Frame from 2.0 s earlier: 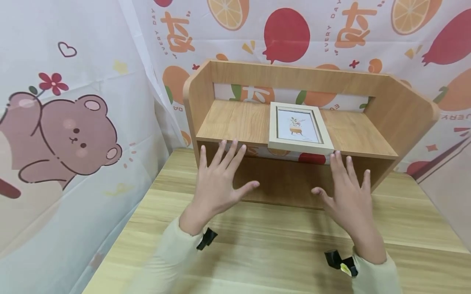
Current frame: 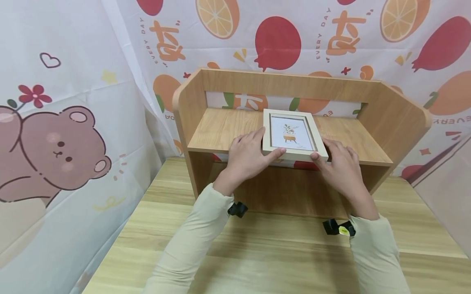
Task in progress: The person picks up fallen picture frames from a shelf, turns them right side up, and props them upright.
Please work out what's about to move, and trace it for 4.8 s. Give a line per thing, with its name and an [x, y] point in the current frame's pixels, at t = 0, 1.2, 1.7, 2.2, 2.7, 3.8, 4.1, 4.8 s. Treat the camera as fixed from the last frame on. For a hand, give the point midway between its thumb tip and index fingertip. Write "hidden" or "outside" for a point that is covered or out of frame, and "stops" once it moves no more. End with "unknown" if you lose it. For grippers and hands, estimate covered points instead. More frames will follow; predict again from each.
cream picture frame with plant print: [293, 134] [291, 129] [290, 126] [291, 122] [292, 119] [291, 113] [291, 111] [295, 105]
left hand: [262, 139] [259, 138] [258, 137] [259, 135] [257, 135] [255, 131] stops
right hand: [305, 144] [305, 142] [302, 140] [305, 137] [304, 139] [305, 135] [305, 134] [306, 131]

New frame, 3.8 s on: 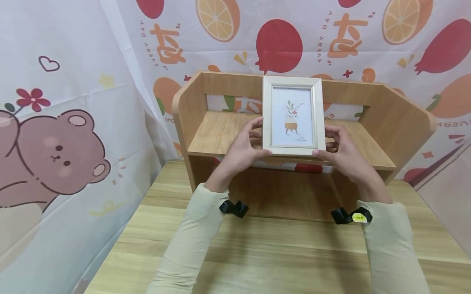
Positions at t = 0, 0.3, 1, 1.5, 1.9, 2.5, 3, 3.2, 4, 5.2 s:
cream picture frame with plant print: [293, 116] [292, 114] [296, 108] [300, 108] [302, 109] stops
right hand: [307, 138] [306, 137] [307, 134] [309, 135] [311, 133] [317, 127] [318, 127] [317, 127] [316, 124] [313, 120]

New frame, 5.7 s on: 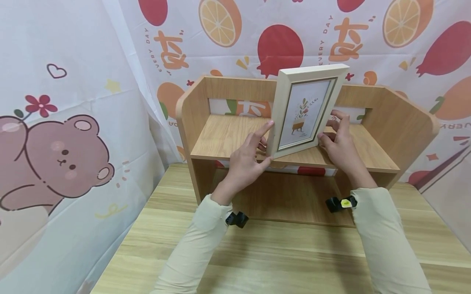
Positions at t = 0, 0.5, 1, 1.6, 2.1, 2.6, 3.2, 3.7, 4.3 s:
cream picture frame with plant print: [306, 111] [306, 110] [306, 111] [306, 110] [305, 110] [302, 112] [296, 115] stops
right hand: [313, 122] [313, 121] [312, 120] [317, 117] [314, 91] [295, 78] [281, 84] stops

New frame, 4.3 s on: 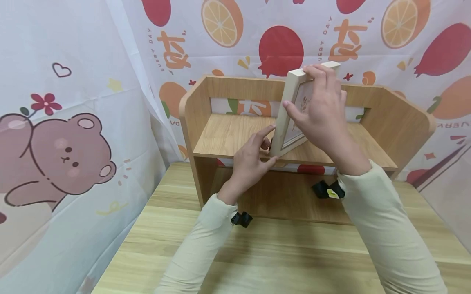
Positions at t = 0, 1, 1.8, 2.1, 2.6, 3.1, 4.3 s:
left hand: [264, 143] [275, 145] [281, 146] stops
right hand: [282, 84] [290, 84] [294, 83] stops

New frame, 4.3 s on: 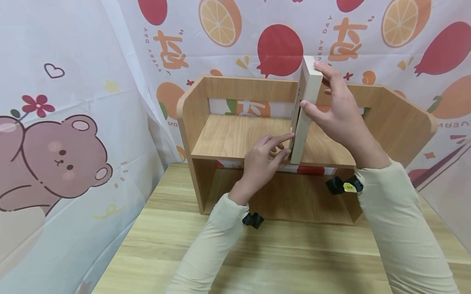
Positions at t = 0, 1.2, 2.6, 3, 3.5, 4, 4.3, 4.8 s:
cream picture frame with plant print: [304, 112] [298, 110] [292, 113] stops
left hand: [280, 143] [266, 140] [257, 137] [256, 136] [254, 135] [253, 133] stops
right hand: [296, 83] [285, 81] [271, 84] [272, 84] [269, 84] [268, 84] stops

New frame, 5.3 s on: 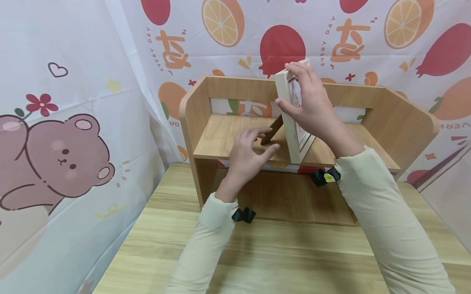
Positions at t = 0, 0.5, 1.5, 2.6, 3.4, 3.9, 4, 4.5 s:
left hand: [264, 139] [280, 148] [278, 145] [269, 142] [264, 141] [261, 140] [260, 140] [256, 138]
right hand: [269, 83] [268, 83] [266, 82] [266, 76] [269, 70] [276, 68] [280, 68] [294, 67]

